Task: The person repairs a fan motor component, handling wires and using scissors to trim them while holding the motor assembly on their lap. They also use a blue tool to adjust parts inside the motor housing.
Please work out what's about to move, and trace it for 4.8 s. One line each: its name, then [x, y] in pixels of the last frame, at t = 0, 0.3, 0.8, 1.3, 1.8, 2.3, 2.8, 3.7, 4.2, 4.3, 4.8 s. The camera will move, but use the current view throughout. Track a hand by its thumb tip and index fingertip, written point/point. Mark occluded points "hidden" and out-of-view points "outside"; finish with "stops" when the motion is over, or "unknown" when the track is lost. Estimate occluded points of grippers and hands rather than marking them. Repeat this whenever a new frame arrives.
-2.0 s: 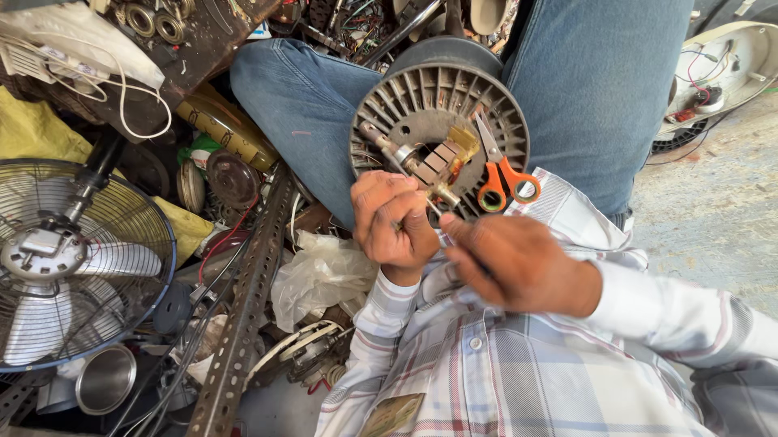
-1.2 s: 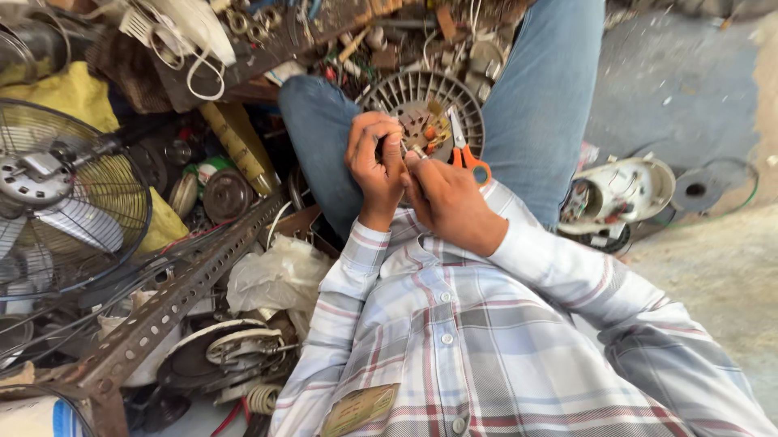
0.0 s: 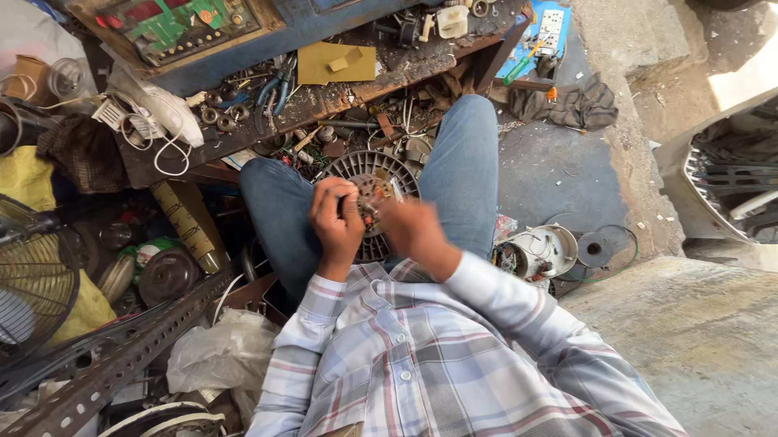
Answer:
fan motor stator with metal shaft: [370, 203] [368, 191] [364, 192] [346, 180] [351, 188] [349, 196] [351, 194] [348, 194] stops
blue-handled screwdriver: [374, 214] [380, 197] [384, 198] [446, 175] [430, 178] [415, 149] stops
left hand: [352, 186]/[351, 189] [351, 188]/[351, 191] [352, 180]/[351, 184] [351, 193]/[324, 162] [373, 197]/[321, 165] [381, 205]/[336, 184] [380, 205]/[338, 186] [376, 204]/[339, 185] [373, 203]/[360, 194] [373, 202]/[356, 195] [371, 197]/[351, 198]
right hand: [382, 217]/[380, 214] [387, 199]/[386, 200] [389, 208]/[395, 213] [433, 184]/[439, 181] [408, 179]/[406, 171] [359, 197]/[347, 180] [363, 199]/[352, 182] [365, 201]/[351, 185] [363, 196]/[357, 185] [361, 196]/[355, 185] [353, 188]/[342, 183]

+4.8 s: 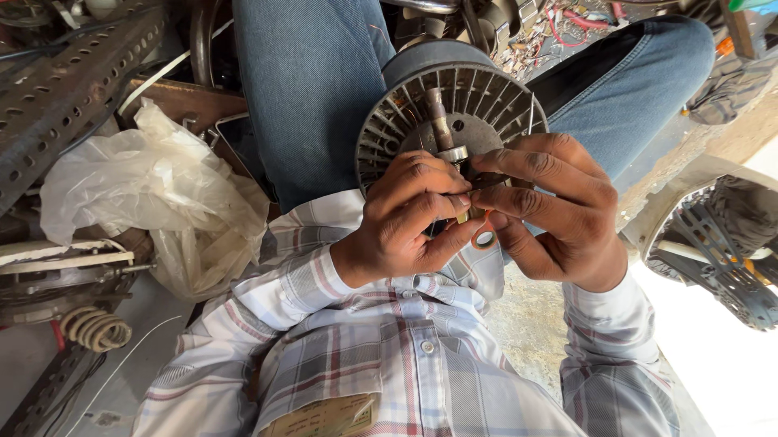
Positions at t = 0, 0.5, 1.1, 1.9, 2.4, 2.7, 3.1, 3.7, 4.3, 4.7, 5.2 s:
fan motor stator with metal shaft: [459, 192] [449, 194] [442, 191] [435, 187] [432, 186] [432, 188] [433, 184] [457, 184] [477, 179] [477, 190] [471, 194]
blue-handled screwdriver: [530, 124] [530, 124] [530, 124] [530, 124] [530, 124] [530, 124] [530, 124] [530, 124] [530, 124] [624, 208] [600, 199]
left hand: [486, 226]/[459, 210] [475, 214]/[454, 186] [473, 214]/[445, 188] [469, 208]/[443, 180] [468, 209]/[439, 182] [464, 204]/[436, 180] [463, 211]/[451, 201] [474, 170]/[456, 165] [470, 178]/[454, 171] [470, 190]/[454, 181] [468, 198]/[452, 189]
right hand: [481, 210]/[473, 194] [472, 197]/[468, 188] [464, 197]/[462, 193] [457, 189]/[452, 184] [454, 187]/[452, 185] [454, 193]/[451, 181] [452, 193]/[449, 184] [468, 181]/[472, 176] [505, 176]/[550, 136] [606, 206]/[617, 204] [617, 216]/[620, 189]

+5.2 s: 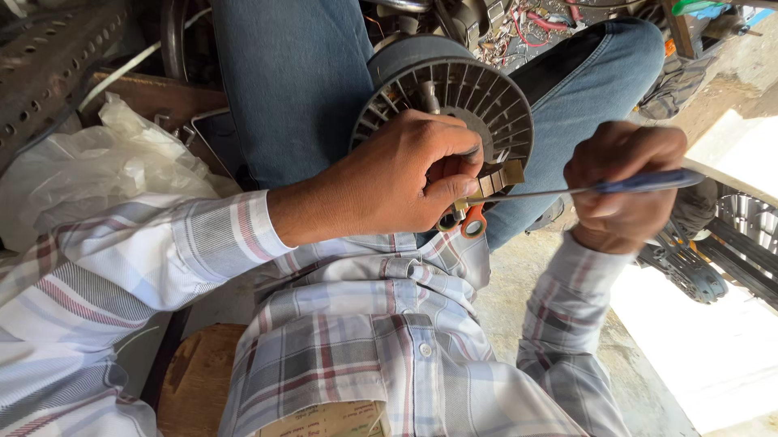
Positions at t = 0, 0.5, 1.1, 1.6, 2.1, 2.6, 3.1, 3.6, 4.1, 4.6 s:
fan motor stator with metal shaft: [474, 182] [469, 179] [457, 170] [456, 172] stops
blue-handled screwdriver: [590, 188] [578, 148] [575, 159] [567, 152] [571, 153] stops
left hand: [471, 186]/[456, 178] [471, 182]/[456, 172] [471, 172]/[458, 166] [470, 172]/[461, 167] [469, 169]/[460, 167] [467, 196]/[463, 162] [462, 194]/[461, 159] [462, 196]/[457, 165] [462, 196]/[449, 170] [463, 198]/[457, 159]
right hand: [608, 202]/[609, 177] [636, 138]/[614, 129] [631, 154]/[613, 137] [619, 136]/[599, 132] [618, 135]/[603, 129] [616, 118]/[597, 126] [616, 121]/[597, 137] [613, 117]/[600, 120] [612, 118]/[603, 117] [613, 125]/[607, 121]

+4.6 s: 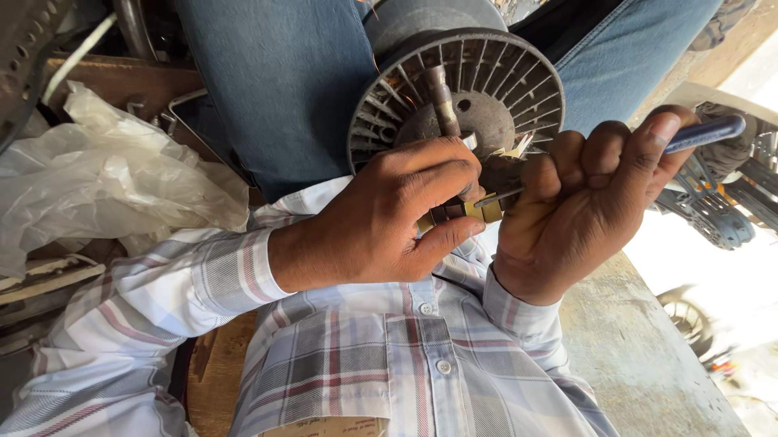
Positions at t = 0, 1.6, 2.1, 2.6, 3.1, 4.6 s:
fan motor stator with metal shaft: [464, 202] [474, 197] [482, 193] [478, 172] [495, 158] [472, 197]
left hand: [479, 233]/[472, 189] [466, 214]/[458, 163] [484, 209]/[476, 151] [490, 191]/[472, 128] [471, 176]/[437, 116] [420, 211]/[412, 182]

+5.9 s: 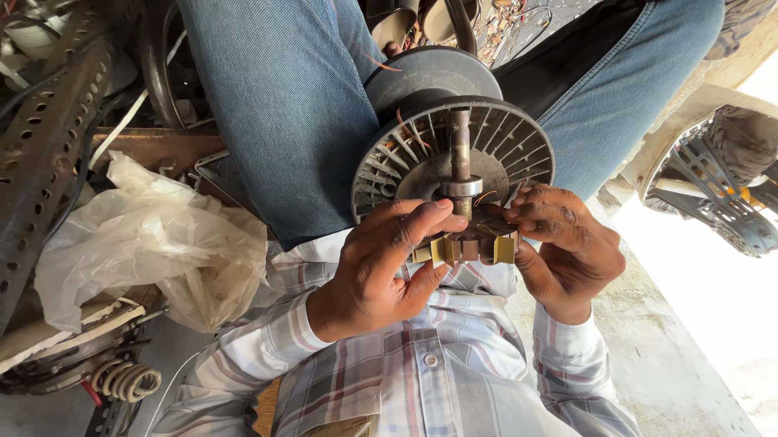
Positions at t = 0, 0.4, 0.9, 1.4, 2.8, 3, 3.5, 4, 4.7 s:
fan motor stator with metal shaft: [463, 237] [477, 241] [475, 246] [480, 245] [477, 289] [472, 298] [472, 297] [471, 296] [472, 312]
thin copper wire: hidden hidden hidden hidden [454, 212] [459, 240] [462, 232] [458, 232] [462, 245]
left hand: [440, 259]/[442, 200] [430, 259]/[403, 187] [437, 266]/[410, 213] [432, 273]/[431, 226] [471, 203]/[431, 181] [474, 212]/[442, 190] [472, 205]/[444, 194] [464, 196]/[445, 190] [473, 206]/[452, 203]
right hand: [510, 239]/[524, 229] [535, 253]/[576, 198] [510, 248]/[541, 211] [510, 249]/[541, 212] [509, 332]/[510, 274] [499, 314]/[503, 291] [504, 305]/[501, 294] [490, 325]/[494, 289] [521, 282]/[507, 256]

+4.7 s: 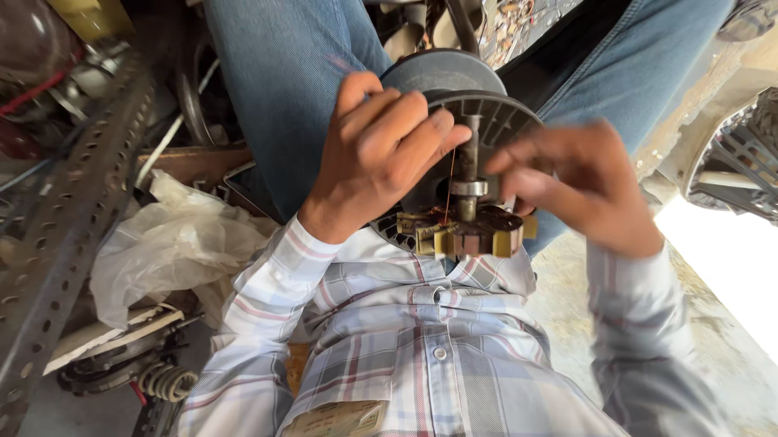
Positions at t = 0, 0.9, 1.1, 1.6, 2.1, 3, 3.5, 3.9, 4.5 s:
fan motor stator with metal shaft: [467, 228] [465, 211] [470, 204] [475, 199] [477, 186] [464, 179] [464, 182] [462, 206] [458, 208]
thin copper wire: [452, 168] [489, 258] [370, 189] [370, 228] [434, 159] [422, 137] [432, 139] [442, 148] [447, 161]
left hand: [458, 129]/[437, 127] [498, 277]/[498, 248] [480, 272]/[491, 241] [452, 286]/[450, 279] [451, 156]/[435, 152] [436, 130]/[417, 133] [440, 128]/[424, 130] [441, 136]/[420, 139] [445, 145]/[428, 145]
right hand: [508, 188]/[497, 174] [490, 169]/[484, 163] [491, 171]/[484, 166] [483, 248]/[472, 244] [465, 239]/[477, 210] [494, 190]/[499, 162] [476, 200]/[481, 167] [481, 219]/[479, 187] [492, 171]/[480, 155]

